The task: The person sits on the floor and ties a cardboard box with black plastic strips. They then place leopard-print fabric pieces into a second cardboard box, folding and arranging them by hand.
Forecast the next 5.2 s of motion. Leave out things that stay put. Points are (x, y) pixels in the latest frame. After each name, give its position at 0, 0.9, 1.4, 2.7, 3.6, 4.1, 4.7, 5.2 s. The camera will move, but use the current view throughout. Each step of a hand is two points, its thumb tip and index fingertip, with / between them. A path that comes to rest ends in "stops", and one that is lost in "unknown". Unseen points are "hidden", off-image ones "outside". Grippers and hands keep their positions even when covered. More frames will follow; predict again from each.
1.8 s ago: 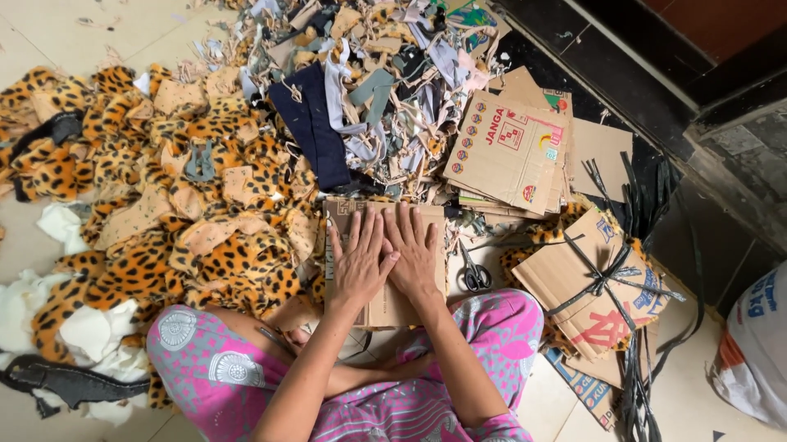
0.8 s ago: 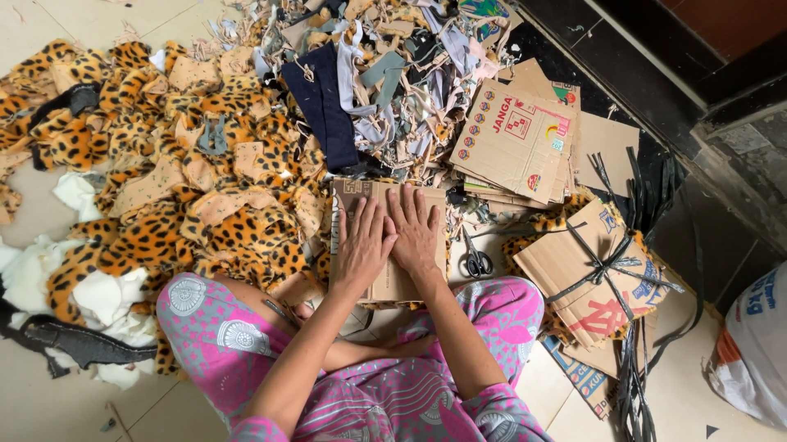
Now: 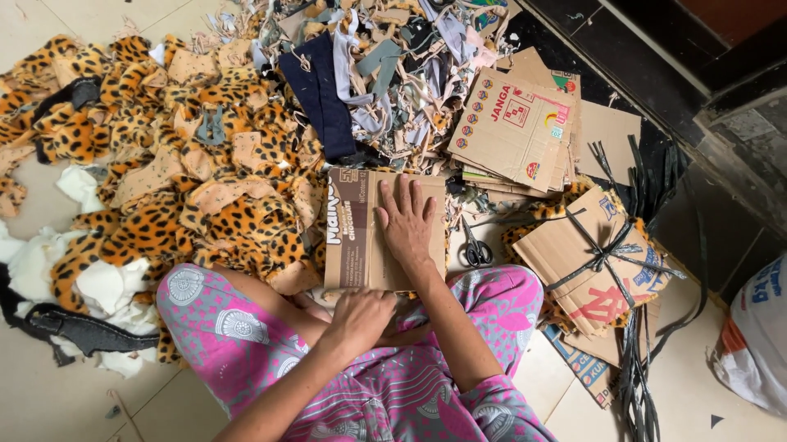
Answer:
cardboard bundle with brown printed band: (385, 231) (388, 233) (390, 228) (395, 228) (398, 227) stops
black plastic tying strip: hidden (372, 160) (369, 137) (408, 228) (409, 224) (402, 219) (415, 211) (398, 221)
left hand: (392, 312)/(390, 307) (405, 242)/(396, 235) (409, 236)/(397, 234) (413, 261)/(405, 264) (407, 217)/(403, 227) (415, 208)/(409, 212) (413, 219)/(403, 220) (370, 206)/(366, 204)
right hand: (376, 208)/(382, 183) (368, 152)/(383, 168) (368, 152)/(371, 146) (393, 204)/(381, 202) (412, 243)/(402, 237) (401, 245)/(391, 236) (422, 229)/(419, 219) (435, 231)/(425, 225)

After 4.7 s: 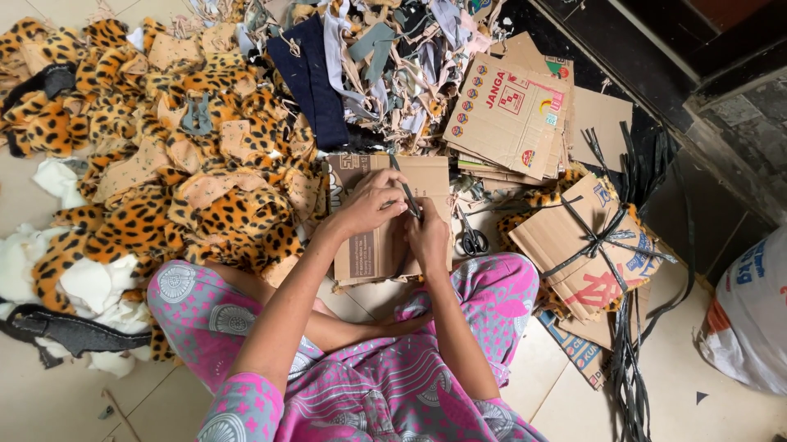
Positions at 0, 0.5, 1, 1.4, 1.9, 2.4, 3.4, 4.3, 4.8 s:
black plastic tying strip: (407, 199) (388, 209) (396, 222) (392, 218) (394, 196) (399, 205) (408, 202) (413, 202) (415, 187)
left hand: (405, 207)/(395, 209) (360, 195)/(356, 193) (364, 182)/(360, 186) (391, 184)/(392, 190) (401, 198)/(401, 202) (396, 192)/(398, 192) (391, 204)/(400, 182) (392, 217)/(389, 219) (403, 220)/(395, 208)
right hand: (414, 217)/(411, 207) (427, 219)/(418, 213) (427, 236)/(415, 226) (448, 208)/(445, 189) (398, 162)/(394, 140) (406, 204)/(403, 201) (396, 202)/(393, 196) (399, 193)/(398, 191) (455, 175)/(455, 171)

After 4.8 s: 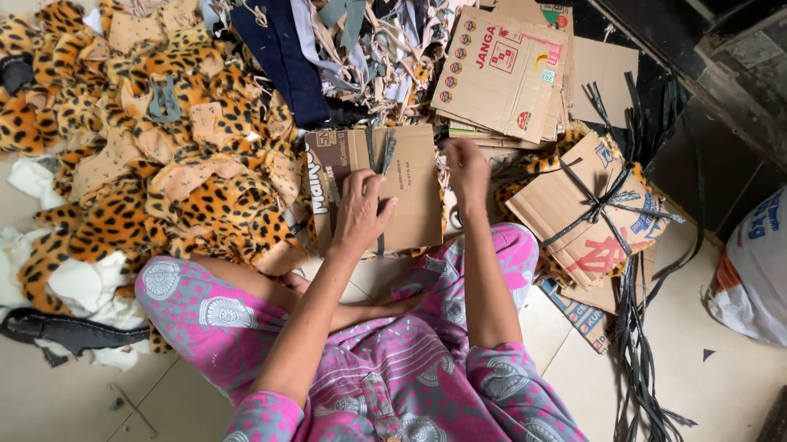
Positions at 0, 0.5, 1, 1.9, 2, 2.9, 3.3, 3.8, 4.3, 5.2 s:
cardboard bundle with brown printed band: (374, 190) (373, 191) (378, 192) (377, 188) (380, 189) (400, 183) (400, 184) (399, 186) (380, 193) (378, 196)
black plastic tying strip: (379, 169) (379, 172) (373, 182) (376, 193) stops
black plastic tying strip: hidden hidden (454, 169) (416, 175) (423, 175) (443, 170) (444, 169) (396, 171) (407, 188) (393, 171)
left hand: (391, 198)/(382, 185) (394, 201)/(392, 180) (376, 192)/(375, 176) (363, 201)/(361, 180) (308, 203)/(309, 186) (319, 223)/(324, 214) (315, 162)/(315, 157) (364, 160)/(359, 143) (385, 169)/(381, 157) (372, 176)/(372, 160)
right hand: (446, 146)/(445, 141) (438, 174)/(436, 178) (446, 172)/(450, 175) (363, 175)/(356, 162) (366, 178)/(358, 162) (387, 168)/(380, 156) (386, 171)/(379, 158) (388, 167)/(373, 150) (373, 187)/(368, 200) (403, 176)/(409, 149)

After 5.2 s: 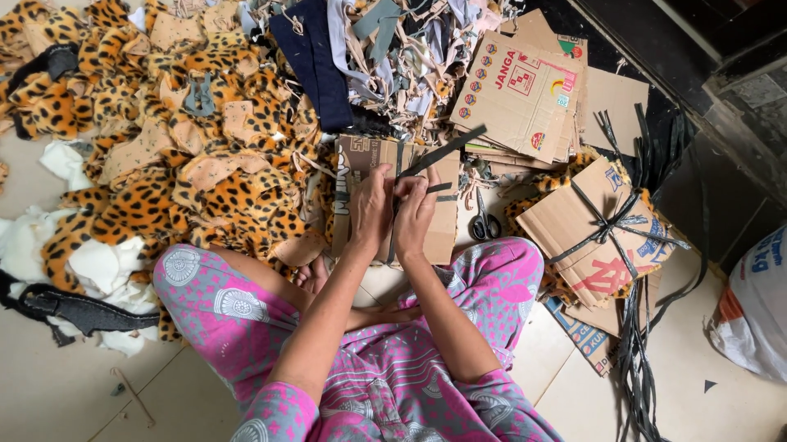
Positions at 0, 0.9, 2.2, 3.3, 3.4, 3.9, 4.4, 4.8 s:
black plastic tying strip: (412, 178) (407, 185) (405, 186) (403, 192) (405, 193) (408, 194) (403, 195) (402, 187)
left hand: (391, 182)/(391, 166) (403, 177)/(410, 176) (396, 194)/(404, 181) (378, 205)/(382, 194) (377, 209)/(375, 207) (385, 217)/(378, 226) (396, 201)/(394, 209) (397, 205)/(393, 204)
right hand: (422, 182)/(429, 158) (429, 188)/(430, 187) (412, 184)/(396, 175) (452, 167)/(452, 167) (456, 167)/(457, 166) (441, 143)/(437, 143) (406, 195)/(413, 191) (409, 174)/(410, 170)

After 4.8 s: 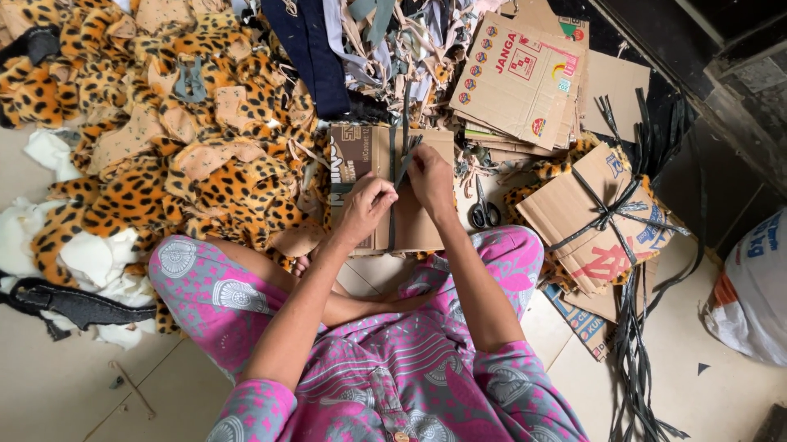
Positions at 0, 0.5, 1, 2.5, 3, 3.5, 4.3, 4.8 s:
black plastic tying strip: (401, 176) (405, 178) (399, 180) (393, 169) (397, 185) (397, 190) stops
left hand: (396, 194)/(392, 194) (396, 199)/(394, 198) (391, 177)/(390, 168) (391, 176)/(390, 167) (387, 191)/(386, 190) (403, 203)/(394, 207) (405, 207)/(397, 178) (367, 189)/(358, 165)
right hand: (408, 163)/(409, 158) (410, 150)/(413, 152) (401, 181)/(405, 178) (399, 188)/(397, 171) (404, 193)/(400, 195) (406, 183)/(400, 189) (404, 155)/(410, 122) (401, 175)/(408, 144)

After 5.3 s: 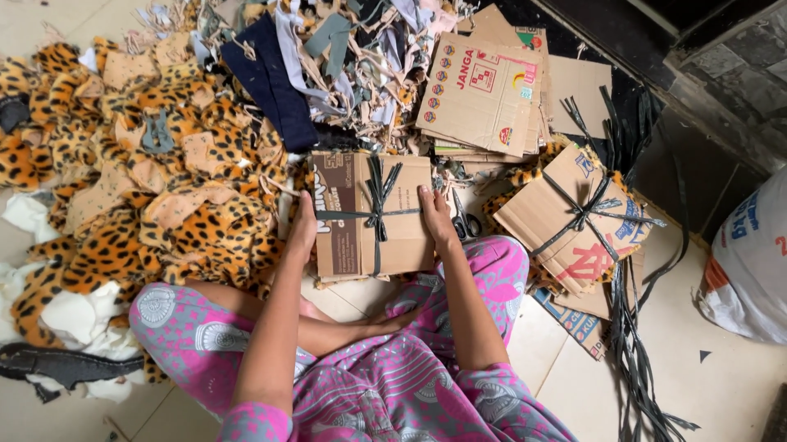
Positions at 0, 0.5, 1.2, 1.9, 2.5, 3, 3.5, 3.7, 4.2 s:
cardboard bundle with brown printed band: (374, 216) (376, 215) (377, 216) (568, 180) (613, 201) (633, 199) (636, 201) (639, 201) (630, 192)
left hand: (304, 189)/(305, 198) (295, 177)/(294, 179) (327, 196)/(310, 196) (567, 119)/(534, 116) (620, 141)/(585, 143) (642, 141)/(602, 147) (590, 139)/(571, 149) (551, 171)/(545, 165) (596, 299)/(593, 297)
right hand: (420, 187)/(434, 190) (421, 182)/(432, 191) (437, 173)/(433, 185) (657, 187)/(635, 201) (695, 221)/(676, 230) (716, 212)/(696, 225) (691, 209)/(749, 206) (651, 235)/(689, 229) (615, 297)/(637, 295)

